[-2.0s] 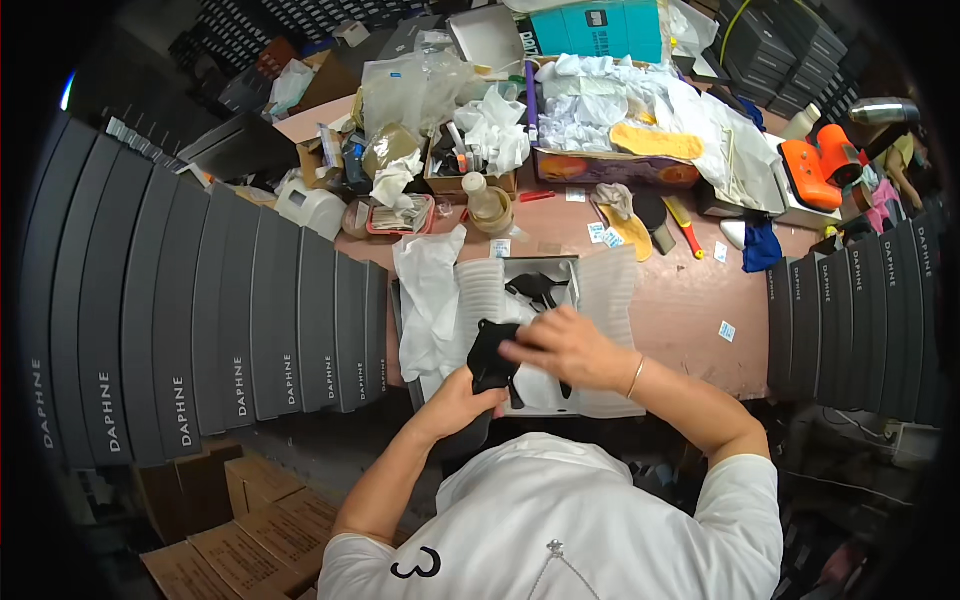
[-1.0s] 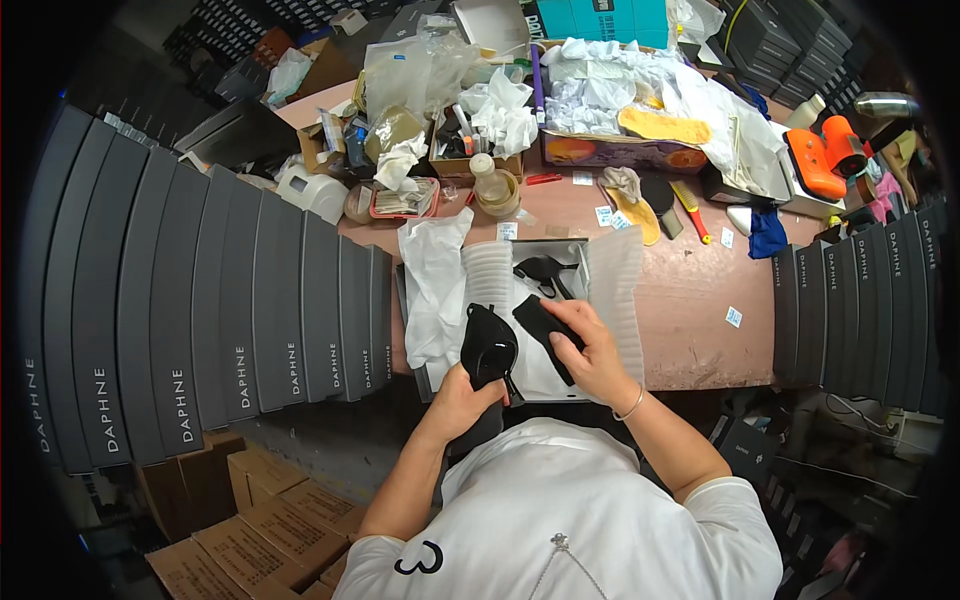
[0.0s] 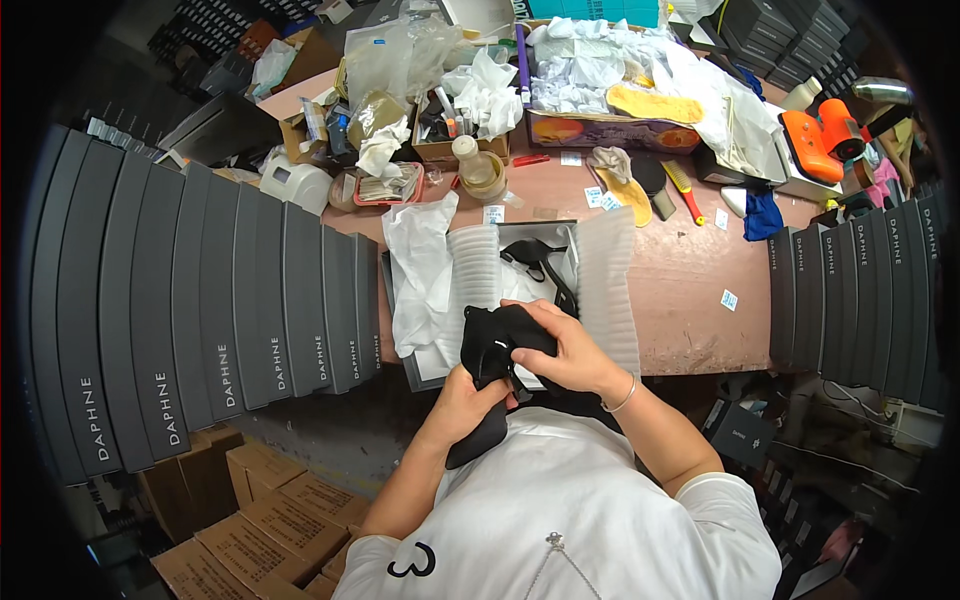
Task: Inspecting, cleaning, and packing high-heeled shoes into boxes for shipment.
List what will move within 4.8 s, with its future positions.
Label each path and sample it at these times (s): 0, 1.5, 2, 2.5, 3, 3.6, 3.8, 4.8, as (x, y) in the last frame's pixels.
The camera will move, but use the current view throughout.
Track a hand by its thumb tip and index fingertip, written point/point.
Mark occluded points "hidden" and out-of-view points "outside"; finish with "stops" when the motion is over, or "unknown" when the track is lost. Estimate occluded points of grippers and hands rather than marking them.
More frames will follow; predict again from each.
black sponge pad: (526, 331) (533, 376) (541, 353) (541, 359) (544, 359) (540, 361) stops
right hand: (520, 355)/(506, 309) (553, 357)/(532, 334) (536, 377)/(519, 331) (534, 378)/(521, 341) (535, 379)/(523, 343) (535, 377)/(525, 345) (531, 376)/(521, 343) (526, 367)/(519, 338)

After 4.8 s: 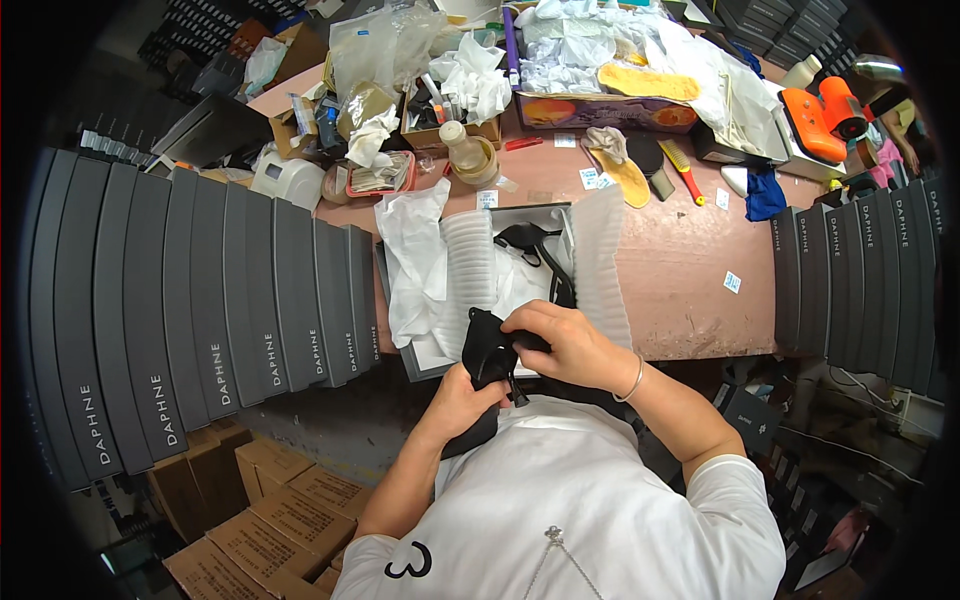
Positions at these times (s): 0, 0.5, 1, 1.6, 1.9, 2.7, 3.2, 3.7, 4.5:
black high-heeled shoe: (483, 371) (478, 369) (486, 352) (504, 314) (484, 305) (481, 306) (463, 294) (451, 298) (451, 330)
black sponge pad: (528, 342) (520, 350) (624, 239) (632, 255) stops
small beige cleaning rag: (606, 142) (606, 142) (606, 142) (598, 144) (589, 148) (574, 143) (453, 130) (457, 138) (460, 134)
left hand: (505, 384)/(507, 374) (502, 380)/(507, 370) (504, 357)/(505, 358) (517, 332)/(523, 328) (505, 321)/(505, 316) (495, 331)/(501, 322) (484, 310)/(485, 312) (470, 308)/(476, 304) (465, 342)/(471, 337)
right hand: (519, 356)/(511, 326) (538, 362)/(507, 344) (617, 254)/(624, 234) (601, 142)/(601, 142) (589, 149)/(593, 149) (591, 154)/(599, 153) (464, 130)/(464, 123) (468, 153)/(460, 130) (464, 134)/(468, 130)

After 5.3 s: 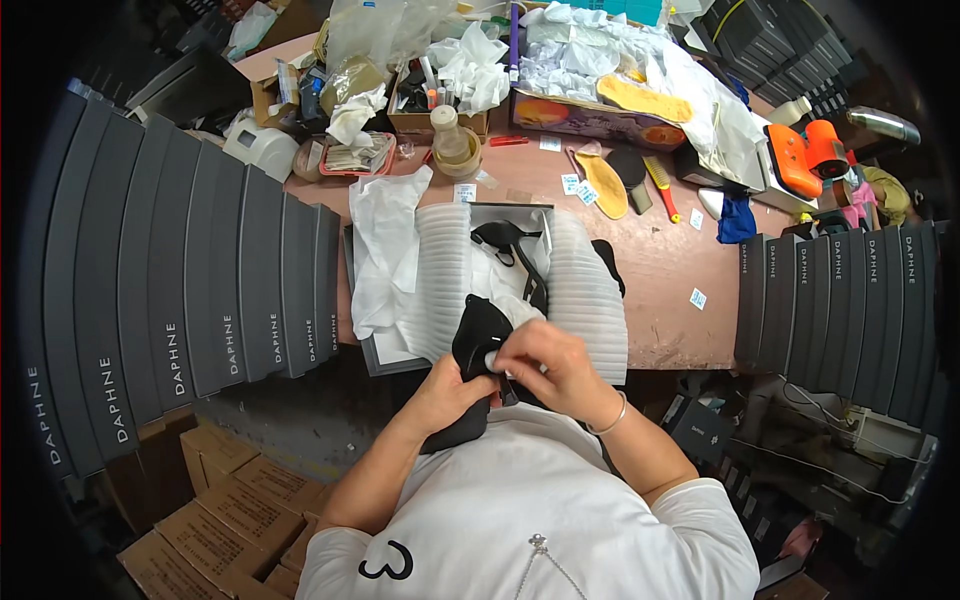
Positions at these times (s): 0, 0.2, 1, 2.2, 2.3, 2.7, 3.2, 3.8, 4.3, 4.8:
black high-heeled shoe: (471, 360) (473, 362) (473, 363) (462, 361) (465, 359) (458, 362) (457, 359) (459, 355) (442, 335) (448, 324)
black sponge pad: (609, 264) (609, 264) hidden hidden hidden hidden hidden hidden hidden (627, 246)
small beige cleaning rag: (494, 360) (496, 338) (514, 323) (494, 336) (487, 362) (492, 336) (480, 363) (496, 275) (607, 181) (605, 182)
left hand: (497, 382)/(506, 365) (494, 383)/(502, 365) (492, 380)/(497, 368) (481, 379)/(487, 366) (483, 378)/(490, 367) (475, 377)/(484, 366) (479, 375)/(483, 371) (477, 363)/(480, 360) (418, 296)/(463, 307) (469, 333)/(473, 319)
right hand: (506, 364)/(507, 358) (505, 355)/(506, 347) (519, 324)/(525, 321) (504, 351)/(501, 344) (501, 362)/(498, 355) (500, 354)/(497, 348) (493, 365)/(493, 358) (507, 270)/(506, 263) (627, 202)/(633, 193) (618, 260)/(624, 228)

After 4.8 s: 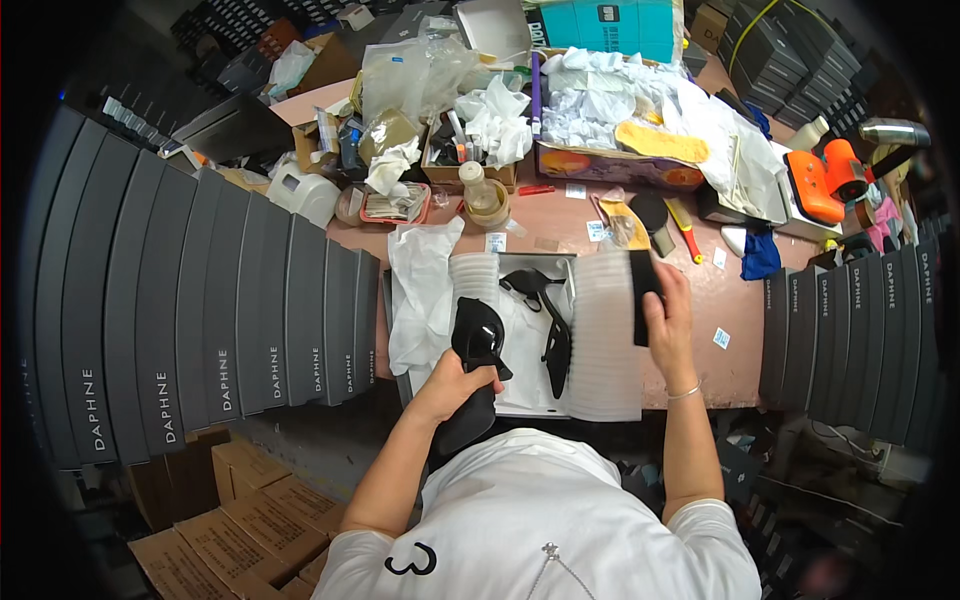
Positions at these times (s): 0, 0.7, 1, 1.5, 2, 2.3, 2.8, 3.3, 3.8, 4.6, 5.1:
black high-heeled shoe: (475, 364) (469, 378) (460, 375) (456, 388) (452, 383) (450, 382) (473, 393) (478, 390) (478, 391) (475, 369) (506, 346)
black sponge pad: (645, 292) (491, 366) (481, 350) (463, 364) (621, 279) (626, 267) (636, 242) stops
left hand: (494, 373)/(500, 361) (490, 405)/(494, 386) (479, 394)/(486, 376) (439, 352)/(470, 340) (419, 349)/(460, 340) (416, 360)/(460, 359) (458, 386)/(494, 368) (465, 391)/(498, 368) unknown
right hand: (636, 306)/(642, 276) (519, 391)/(488, 379) (513, 364)/(485, 350) (498, 400)/(470, 375) (624, 266)/(630, 242) (498, 333)/(495, 285) (474, 363)/(463, 332) (495, 379)/(480, 328) (496, 374)/(487, 332) (572, 325)/(581, 295) (614, 295)/(616, 286)

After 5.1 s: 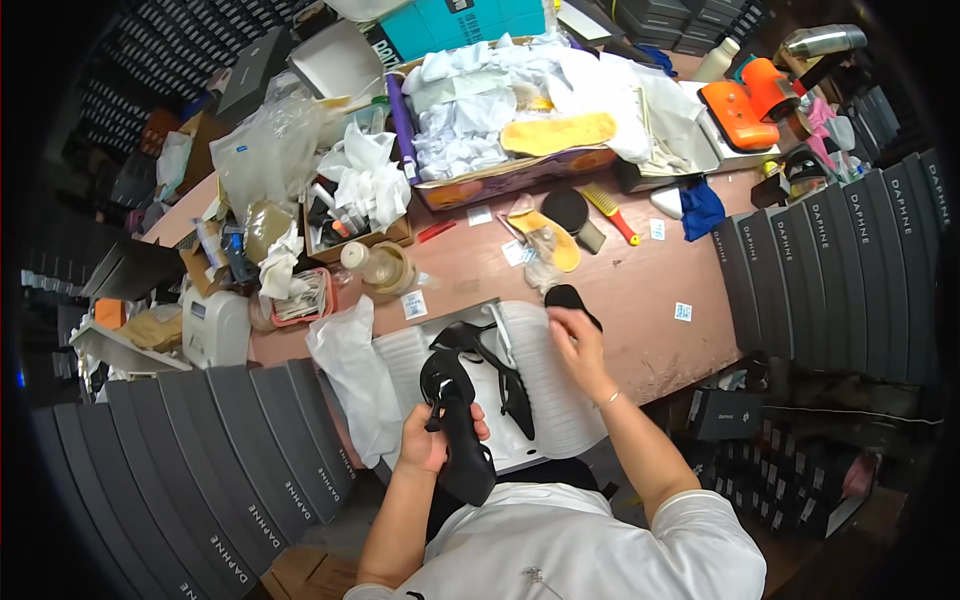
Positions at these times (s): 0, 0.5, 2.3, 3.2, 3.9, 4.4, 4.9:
black high-heeled shoe: (458, 424) (453, 431) (451, 479) (450, 476) (441, 479) (451, 474) (431, 473)
small beige cleaning rag: (542, 265) (539, 266) (437, 489) (422, 505) (412, 483) (421, 482) (450, 434)
left hand: (430, 410)/(471, 408) (426, 414)/(469, 411) (436, 480)/(465, 455) (428, 471)/(456, 443) (403, 472)/(440, 440) (412, 471)/(436, 446) (404, 471)/(439, 457)
right hand: (553, 323)/(552, 312) (541, 238)/(552, 237) (458, 462)/(455, 457) (450, 468)/(442, 463) (443, 472)/(424, 466) (445, 471)/(432, 467) (466, 385)/(462, 378)

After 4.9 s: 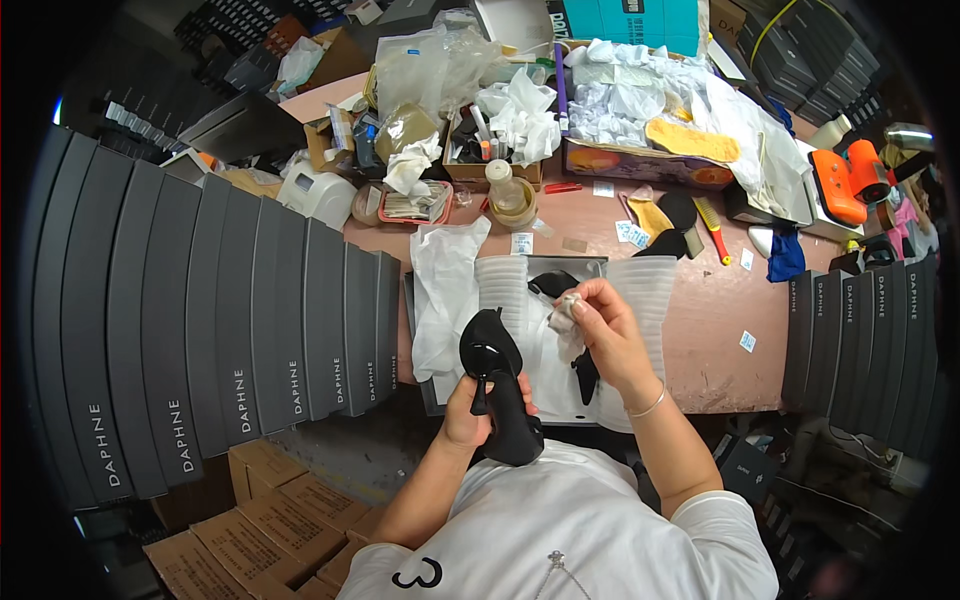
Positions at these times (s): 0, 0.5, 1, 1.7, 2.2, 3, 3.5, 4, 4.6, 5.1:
black high-heeled shoe: (501, 387) (485, 365) (489, 362) (474, 369) (509, 385) (529, 397) (525, 395) (513, 394) (503, 398) (507, 399)
small beige cleaning rag: (567, 322) (510, 169) (507, 174) (501, 174) (514, 371) (527, 356) (523, 347) (513, 351) (500, 363) (504, 369)
left hand: (476, 376)/(514, 375) (466, 349)/(499, 346) (468, 345)/(500, 339) (418, 340)/(489, 351) (456, 350)/(528, 357) (481, 355)/(550, 360) (474, 352)/(544, 364) (452, 350)/(523, 354) (454, 353)/(514, 349) (461, 354)/(515, 350)
right hand: (575, 303)/(571, 298) (511, 173)/(513, 167) (512, 186)/(514, 162) (504, 184)/(506, 166) (530, 377)/(522, 364) (542, 370)/(536, 360) (537, 370)/(529, 358) (526, 364)/(520, 355) (514, 383)/(508, 367) (514, 386)/(508, 377)

